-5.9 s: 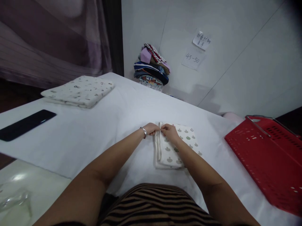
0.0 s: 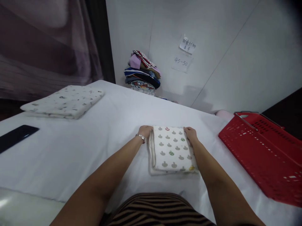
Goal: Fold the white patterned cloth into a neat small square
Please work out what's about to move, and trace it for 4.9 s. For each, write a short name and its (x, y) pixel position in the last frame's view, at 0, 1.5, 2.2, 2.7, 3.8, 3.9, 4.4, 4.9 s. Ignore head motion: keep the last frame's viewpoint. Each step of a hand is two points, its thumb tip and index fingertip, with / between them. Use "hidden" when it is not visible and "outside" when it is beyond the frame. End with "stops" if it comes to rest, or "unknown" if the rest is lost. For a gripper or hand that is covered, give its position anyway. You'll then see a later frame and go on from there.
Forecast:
right hand: (184, 128)/(184, 131) (157, 137)/(155, 137) (156, 137)/(156, 137) (157, 136)/(157, 138) (155, 139)/(154, 138) stops

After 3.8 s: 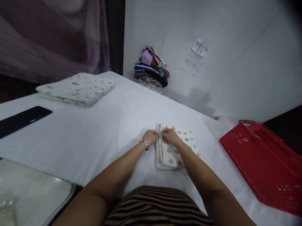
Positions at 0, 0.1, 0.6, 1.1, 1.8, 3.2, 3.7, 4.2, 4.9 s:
left hand: (159, 136)/(158, 136) (159, 136)/(158, 136) (161, 138)/(160, 139) (160, 137)/(159, 139) (160, 137)/(160, 139) (163, 147)/(161, 147) (165, 152)/(161, 154) (163, 160)/(162, 163) (161, 164)/(161, 164)
right hand: (162, 135)/(160, 135) (162, 135)/(160, 134) (163, 136)/(162, 134) (163, 136)/(162, 136) (164, 144)/(163, 146) (172, 154)/(169, 153) (173, 157)/(171, 157) (171, 158)/(168, 157) (165, 134)/(164, 127)

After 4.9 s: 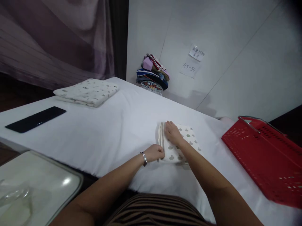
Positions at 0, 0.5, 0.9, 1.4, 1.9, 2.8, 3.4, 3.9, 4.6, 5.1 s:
white patterned cloth: (178, 143) (177, 142) (178, 141) (178, 141) (178, 141) (178, 142) (190, 147) (187, 147) stops
left hand: (163, 157)/(162, 157) (162, 158)/(161, 160) (162, 157)/(161, 159) (162, 154)/(159, 157) (177, 152)/(175, 143) (160, 134)/(160, 133) (170, 142)/(169, 142) stops
right hand: (166, 130)/(165, 124) (163, 128)/(163, 123) (162, 127)/(162, 122) (167, 124)/(167, 119) (182, 139)/(183, 133) (194, 142)/(196, 139) (177, 142)/(178, 139) (173, 144)/(173, 143) (172, 139)/(174, 142) (174, 139)/(174, 143)

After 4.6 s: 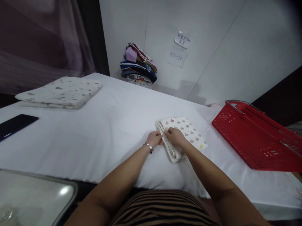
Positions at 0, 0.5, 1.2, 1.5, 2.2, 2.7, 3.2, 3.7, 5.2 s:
left hand: (163, 136)/(163, 136) (164, 137)/(164, 136) (162, 136)/(163, 136) (163, 136)/(163, 136) (162, 136)/(162, 137) (161, 134)/(162, 134) (164, 135)/(161, 137) (161, 134)/(159, 136) (163, 131)/(160, 128)

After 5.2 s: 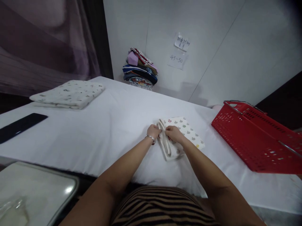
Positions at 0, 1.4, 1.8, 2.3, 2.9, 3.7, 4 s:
left hand: (161, 131)/(158, 128) (163, 135)/(160, 131) (161, 136)/(157, 128) (160, 135)/(159, 125) (160, 125)/(156, 121) (159, 124)/(157, 122) (158, 124)/(157, 126)
right hand: (166, 133)/(165, 133) (165, 134)/(164, 134) (165, 134)/(164, 131) (163, 134)/(163, 132) (159, 137)/(161, 134) (161, 155)/(159, 146) (166, 139)/(162, 136)

